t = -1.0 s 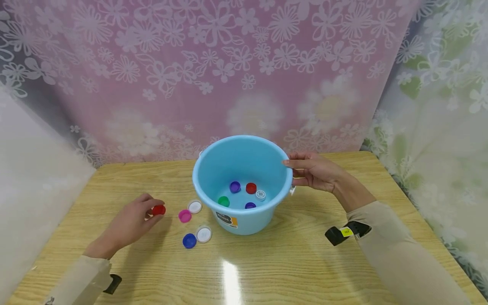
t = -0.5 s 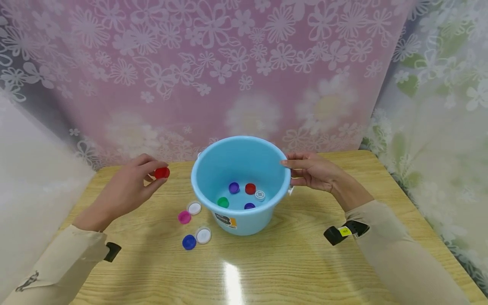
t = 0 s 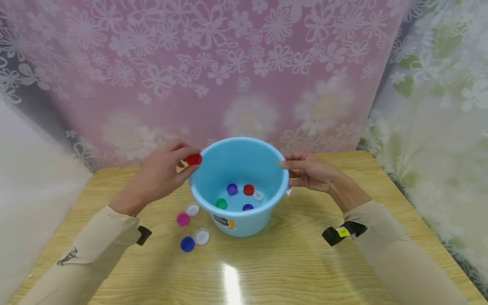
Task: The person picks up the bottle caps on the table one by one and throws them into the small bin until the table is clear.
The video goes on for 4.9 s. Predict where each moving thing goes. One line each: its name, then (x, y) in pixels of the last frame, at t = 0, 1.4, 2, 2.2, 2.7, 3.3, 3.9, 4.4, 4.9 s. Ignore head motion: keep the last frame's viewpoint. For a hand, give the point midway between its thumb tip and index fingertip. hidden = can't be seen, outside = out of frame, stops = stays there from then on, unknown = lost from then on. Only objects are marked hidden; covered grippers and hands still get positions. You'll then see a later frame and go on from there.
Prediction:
red bottle cap: (194, 159) (226, 178) (225, 182) (252, 201) stops
left hand: (205, 163) (237, 181) (236, 186) (237, 185) (227, 163) (182, 188) (191, 217) stops

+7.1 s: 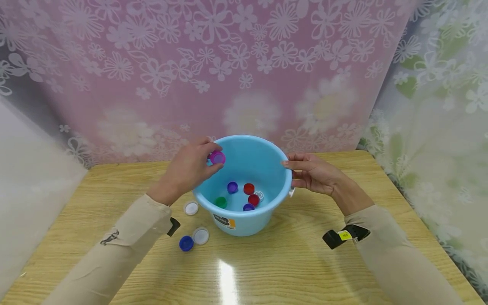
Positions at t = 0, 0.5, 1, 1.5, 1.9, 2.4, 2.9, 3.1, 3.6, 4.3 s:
pink bottle cap: (217, 158) (222, 164) (223, 167) (222, 170) (222, 171) (224, 183) (243, 198) stops
left hand: (228, 159) (232, 165) (233, 168) (232, 171) (232, 170) (232, 171) (232, 170) (233, 170) (233, 162) (184, 163)

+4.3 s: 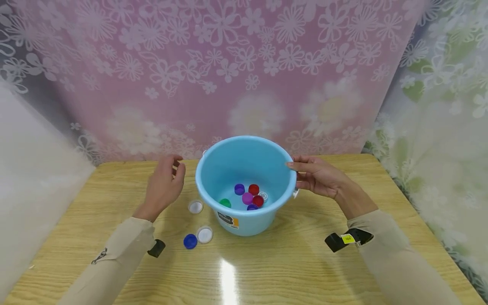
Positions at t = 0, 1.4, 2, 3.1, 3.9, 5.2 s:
white bottle cap: (195, 207) (197, 206) (196, 207) (177, 138) (225, 126) (266, 150)
left hand: (190, 162) (207, 206) (204, 206) (189, 137) (236, 128) (275, 154)

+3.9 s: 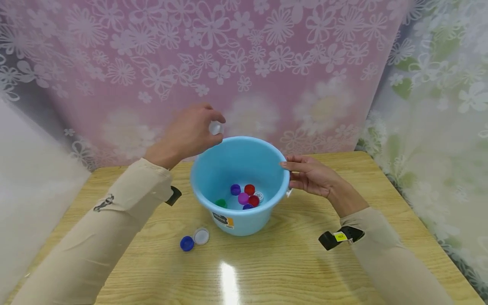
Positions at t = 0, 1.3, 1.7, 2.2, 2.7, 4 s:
white bottle cap: (216, 128) (258, 150) (263, 154) (259, 160) (248, 189) (248, 189)
left hand: (229, 130) (268, 154) (271, 158) (267, 165) (269, 165) (190, 156)

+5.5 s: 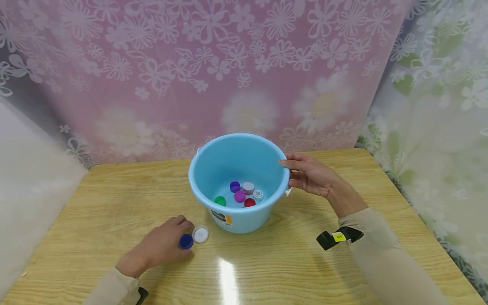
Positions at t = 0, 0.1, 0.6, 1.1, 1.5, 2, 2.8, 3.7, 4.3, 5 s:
blue bottle cap: (186, 241) (186, 241) (186, 241) (185, 239) (182, 234) (158, 182) (218, 162) (226, 179) (227, 192) (230, 205)
left hand: (199, 240) (199, 241) (197, 240) (197, 240) (193, 233) (171, 181) (229, 165) (236, 180) (237, 184) (229, 167)

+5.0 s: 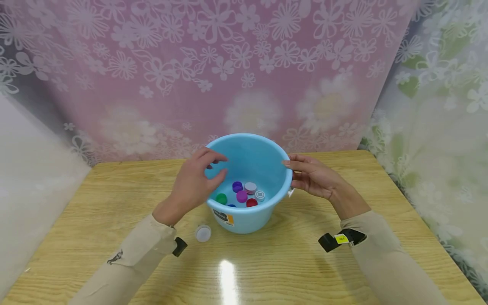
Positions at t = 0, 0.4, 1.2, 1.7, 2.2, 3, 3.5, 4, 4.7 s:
large white bottle cap: (203, 233) (203, 233) (203, 233) (204, 233) (204, 232) (195, 220) (172, 186) (211, 164) (249, 180)
left hand: (232, 167) (207, 155) (209, 218) (215, 231) (215, 233) (206, 218) (186, 184) (222, 163) (260, 182)

